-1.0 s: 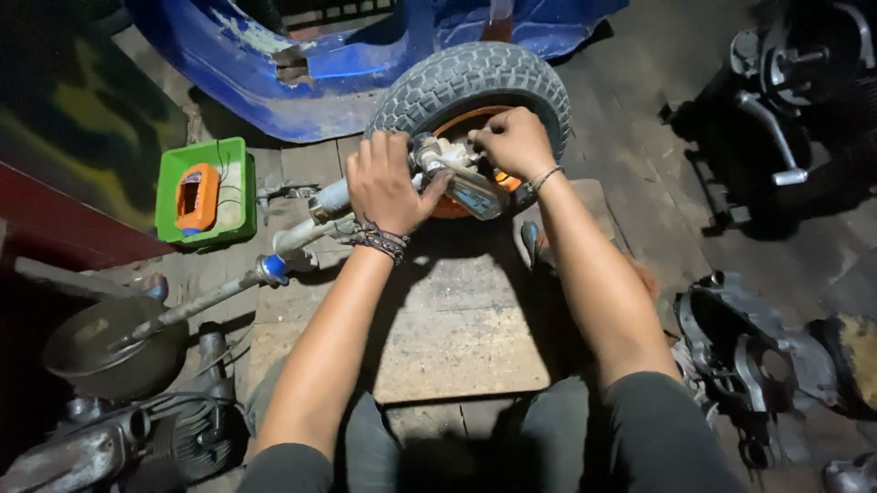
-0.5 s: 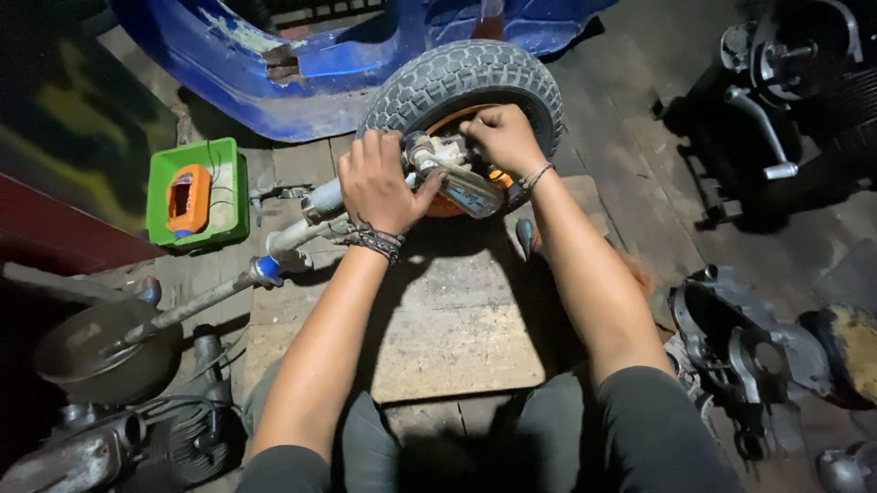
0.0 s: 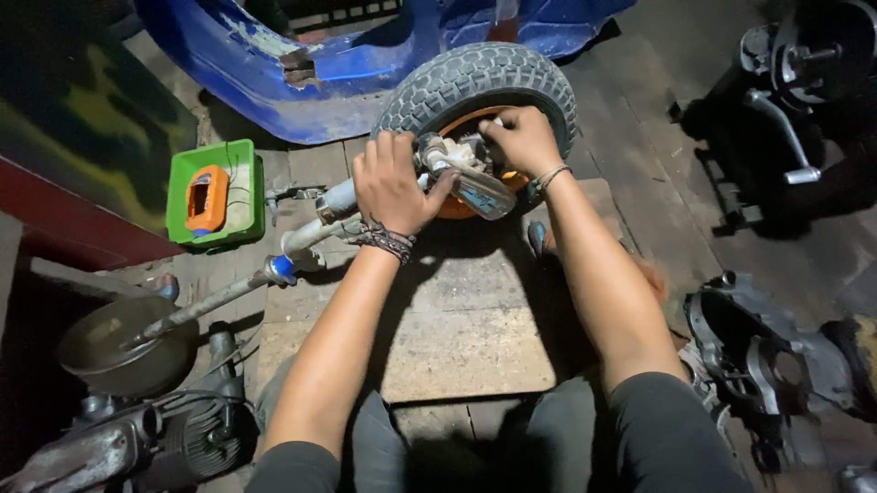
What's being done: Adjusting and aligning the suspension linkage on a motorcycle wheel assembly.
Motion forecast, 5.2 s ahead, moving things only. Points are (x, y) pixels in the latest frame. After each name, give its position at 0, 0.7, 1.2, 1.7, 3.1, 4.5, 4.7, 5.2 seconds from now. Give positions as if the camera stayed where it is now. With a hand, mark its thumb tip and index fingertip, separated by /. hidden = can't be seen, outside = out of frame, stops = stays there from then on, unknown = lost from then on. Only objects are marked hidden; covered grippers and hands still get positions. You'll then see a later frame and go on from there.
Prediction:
small metal socket wrench: (495, 126) (498, 133) (517, 136) (499, 138) (515, 133) (491, 127) (516, 133) (494, 133)
right hand: (484, 127)/(490, 135) (493, 133)/(493, 143) (514, 138)/(522, 138) (489, 143)/(498, 144) (510, 132)/(518, 136) (484, 130)/(490, 133) (516, 135)/(523, 133) (485, 135)/(491, 137)

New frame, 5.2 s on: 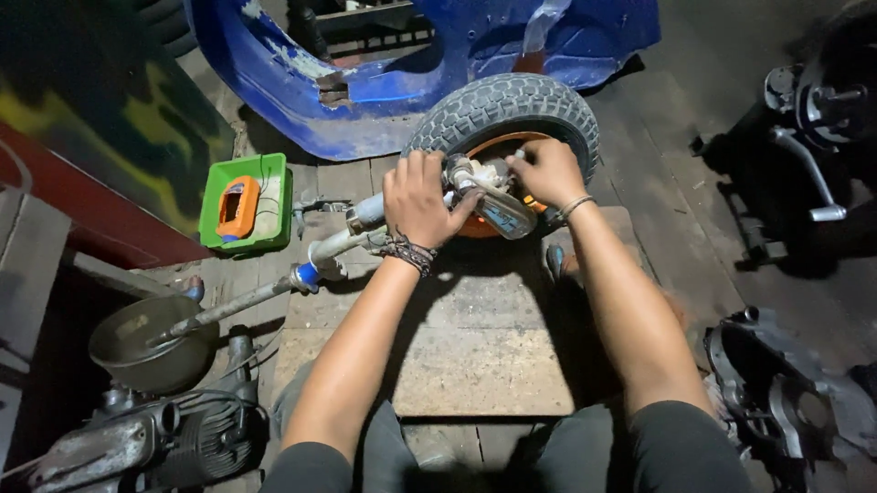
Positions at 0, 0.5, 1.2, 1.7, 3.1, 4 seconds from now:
small metal socket wrench: (518, 157) (525, 163) (516, 157) (511, 157) (534, 150) (527, 160)
right hand: (509, 159)/(515, 161) (521, 166)/(526, 167) (509, 162)/(518, 166) (503, 161)/(511, 163) (529, 158)/(537, 158) (515, 162)/(533, 167)

